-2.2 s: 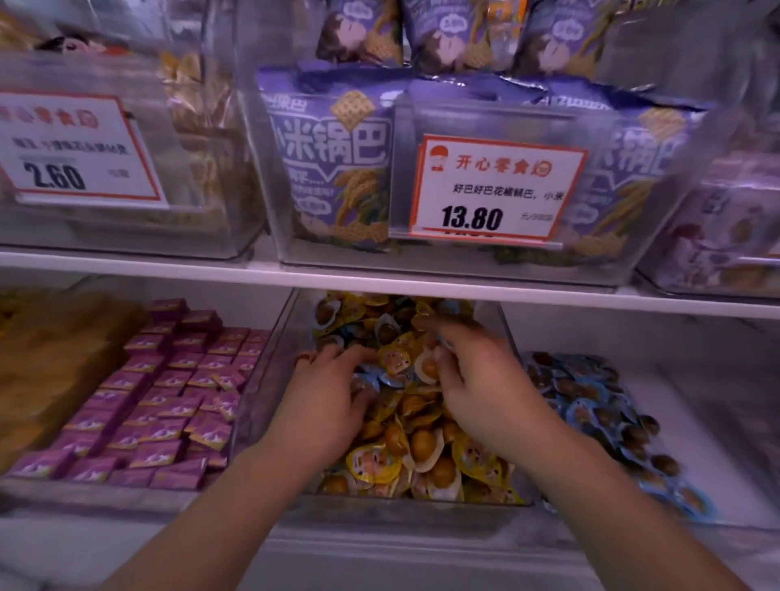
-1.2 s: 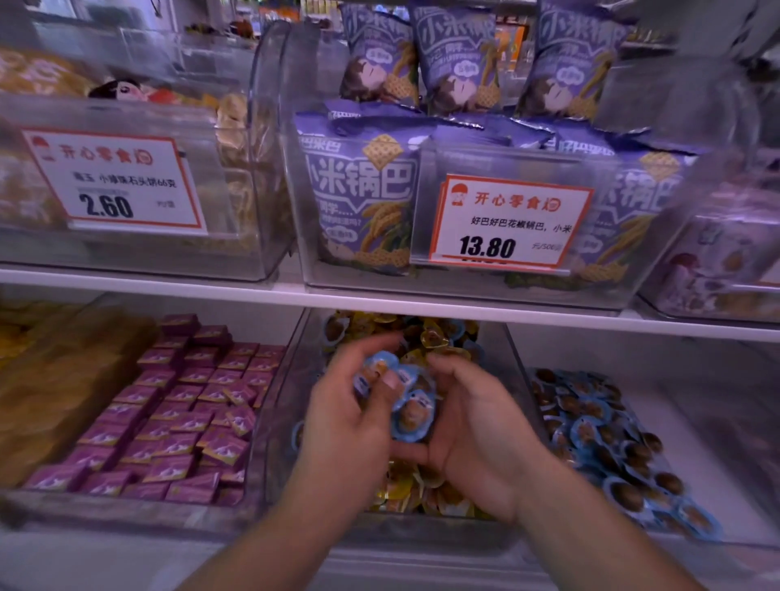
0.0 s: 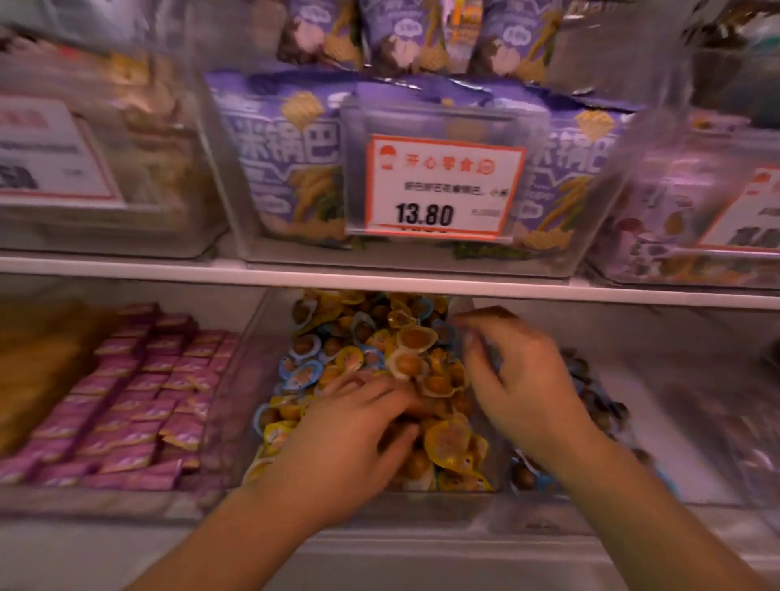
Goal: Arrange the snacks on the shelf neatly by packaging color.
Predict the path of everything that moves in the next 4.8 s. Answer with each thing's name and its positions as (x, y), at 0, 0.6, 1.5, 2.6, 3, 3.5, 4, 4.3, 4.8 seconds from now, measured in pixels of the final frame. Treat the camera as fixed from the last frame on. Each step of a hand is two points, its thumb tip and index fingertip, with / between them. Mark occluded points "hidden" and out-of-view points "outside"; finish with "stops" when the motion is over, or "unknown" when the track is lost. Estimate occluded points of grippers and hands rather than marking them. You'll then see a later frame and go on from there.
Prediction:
bunch of blue egg-shaped snack packs: (302, 363) (302, 363) hidden (320, 342) (389, 386) (536, 355) hidden hidden hidden
left hand: (418, 429)/(426, 411) (325, 402)/(333, 374) (348, 397)/(347, 382) (310, 334)/(312, 327) (385, 385)/(396, 340) (404, 387)/(418, 364) (264, 352)/(277, 343) (220, 381)/(236, 350) (222, 381)/(230, 341)
right hand: (467, 337)/(448, 323) (353, 398)/(348, 342) (354, 398)/(357, 368) (369, 321)/(372, 307) (387, 336)/(338, 351) (537, 328)/(528, 330) (457, 323)/(434, 320) (280, 383)/(283, 350) (255, 385)/(285, 334)

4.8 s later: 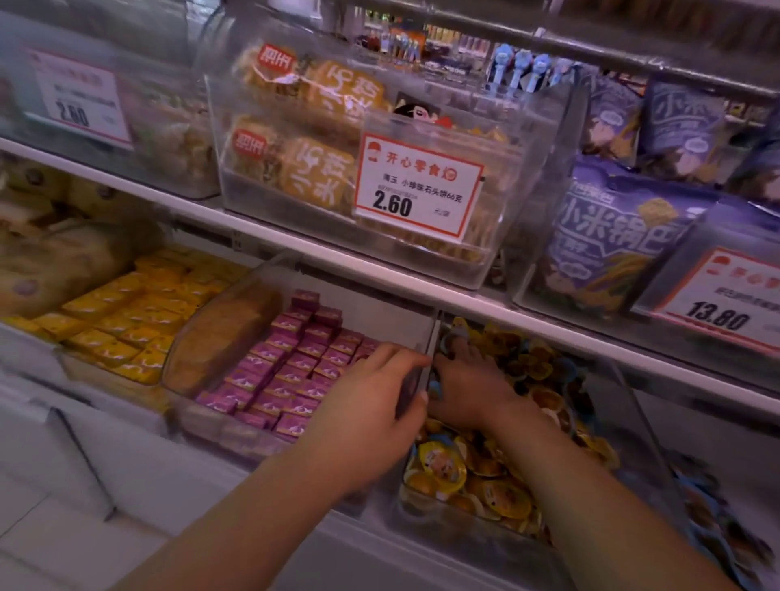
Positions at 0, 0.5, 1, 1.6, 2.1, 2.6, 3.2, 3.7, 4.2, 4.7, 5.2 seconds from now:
bunch of blue egg-shaped snack packs: (434, 384) (455, 375) (556, 433) (548, 439) (511, 401) (506, 394) (558, 418) (703, 466) hidden hidden hidden
left hand: (425, 392)/(433, 357) (434, 378)/(448, 357) (551, 451)/(553, 390) (555, 461)/(563, 418) (512, 422)/(519, 389) (511, 414)/(512, 378) (582, 430)/(578, 389) (605, 451)/(607, 419) (602, 505)/(597, 482) (517, 463)/(510, 454) (462, 428)/(464, 411)
right hand: (413, 399)/(426, 357) (446, 388)/(447, 363) (565, 418)/(545, 405) (556, 417)/(543, 404) (550, 431)/(565, 374) (501, 444)/(507, 418) (578, 395)/(548, 397) (703, 460)/(700, 437) (741, 454)/(723, 440) (505, 416)/(499, 380) (495, 407)/(476, 384)

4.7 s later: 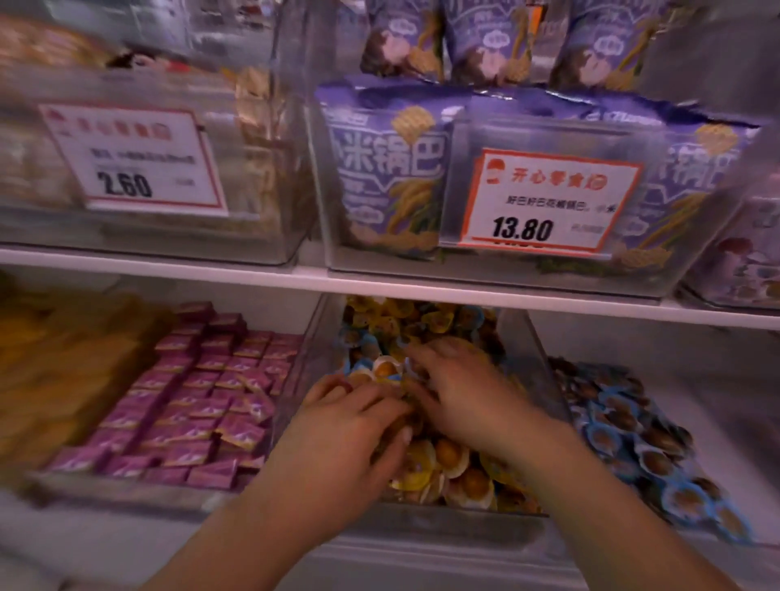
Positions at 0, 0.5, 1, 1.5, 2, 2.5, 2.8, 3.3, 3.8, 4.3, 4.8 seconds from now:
bunch of blue egg-shaped snack packs: (363, 370) (363, 370) (363, 370) (412, 373) (381, 386) (390, 387) (390, 392) (387, 391) (379, 369) (546, 376) hidden
left hand: (405, 432)/(407, 422) (342, 411)/(351, 391) (344, 396)/(354, 385) (412, 368)/(390, 340) (380, 375)/(386, 362) (375, 378)/(382, 364) (379, 382)/(382, 368) (377, 382)/(379, 368) (371, 357)/(371, 345) (517, 424)/(483, 331) (481, 418)/(491, 386)
right hand: (406, 382)/(400, 346) (399, 375)/(378, 356) (378, 395)/(374, 376) (413, 371)/(422, 375) (420, 366)/(398, 322) (386, 315)/(394, 296) (354, 356)/(349, 333) (368, 344)/(359, 324) (428, 367)/(413, 353) (537, 355)/(540, 343) (669, 345)/(646, 350)

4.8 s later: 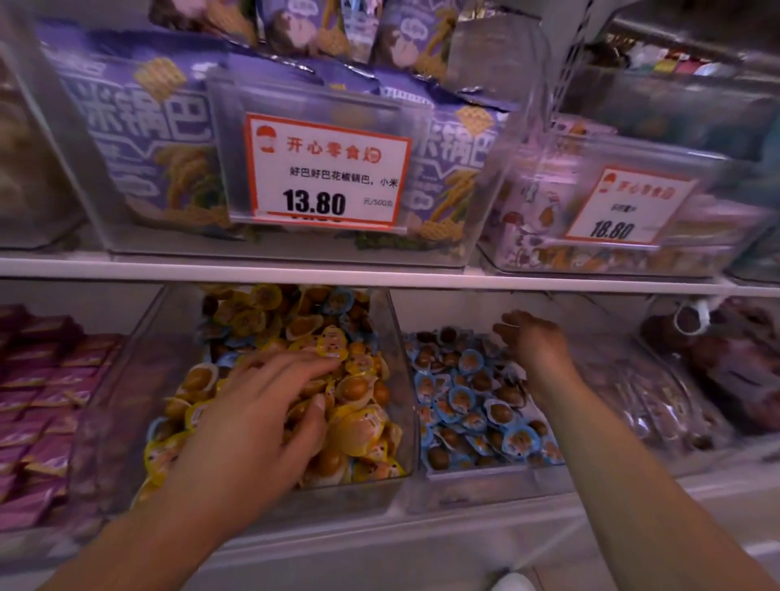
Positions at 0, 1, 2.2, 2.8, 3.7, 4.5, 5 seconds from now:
bunch of blue egg-shaped snack packs: hidden (196, 432) (185, 443) (229, 364) (213, 397) (105, 395) (119, 385)
left hand: (324, 397)/(340, 365) (92, 418)/(128, 379) (107, 411)/(137, 381) (191, 390)/(200, 332) (220, 332)/(246, 342) (90, 325)/(121, 332) (113, 322)/(147, 335)
right hand: (510, 312)/(496, 318) (227, 421)/(223, 383) (179, 475)/(154, 444) (226, 389)/(218, 349) (196, 393)/(193, 359) (205, 463)/(207, 446) (238, 357)/(243, 366)

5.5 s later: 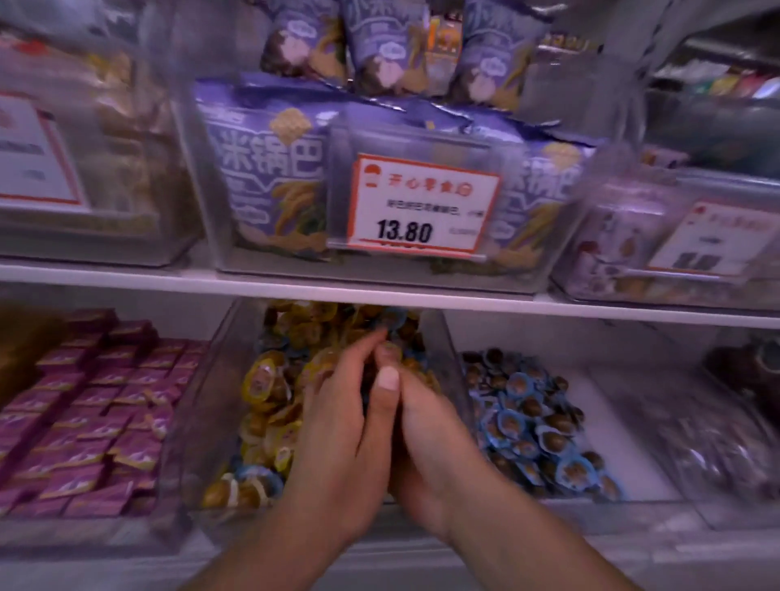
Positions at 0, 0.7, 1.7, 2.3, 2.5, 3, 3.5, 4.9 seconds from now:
yellow egg-shaped snack pack: (219, 494) (219, 494) (219, 494) (219, 494) (228, 493) (250, 490) outside hidden
bunch of blue egg-shaped snack packs: hidden hidden hidden hidden hidden (276, 478) (323, 480) hidden
left hand: (384, 364)/(385, 324) (344, 384)/(358, 375) (222, 453)/(246, 437) (217, 436)/(245, 434) (214, 438)/(248, 435) (220, 433)/(246, 427) (261, 460)/(293, 440) (350, 537)/(340, 488)
right hand: (374, 353)/(345, 352) (546, 337)/(534, 332) (299, 420)/(283, 391) (269, 466)/(262, 468) (200, 520)/(204, 502) (235, 523)/(218, 487) (303, 514)/(283, 489) (373, 479)/(347, 481)

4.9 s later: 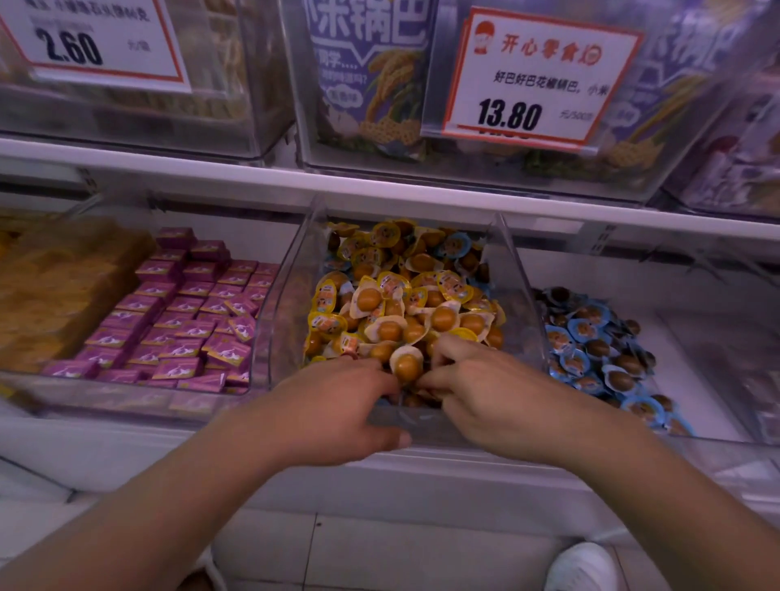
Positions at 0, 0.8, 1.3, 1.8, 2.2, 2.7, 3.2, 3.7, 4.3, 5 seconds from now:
bunch of blue egg-shaped snack packs: hidden (360, 340) (433, 326) (617, 316) hidden hidden hidden hidden hidden hidden
blue egg-shaped snack pack: hidden hidden hidden hidden hidden (505, 347) (505, 347) (505, 347) (509, 368) (512, 351)
left hand: (414, 437)/(403, 398) (359, 314)/(386, 311) (459, 340)/(438, 244) (440, 354)/(456, 334) (517, 404)/(515, 323) (416, 353)/(413, 321) (520, 368)/(513, 337) (431, 318)/(447, 323) (517, 411)/(508, 361) (506, 389)/(506, 349)
right hand: (437, 390)/(410, 392) (399, 372)/(407, 377) (424, 291)/(393, 288) (600, 310)/(591, 299) (524, 317)/(516, 285) (515, 311)/(512, 278) (546, 296)/(514, 280) stops

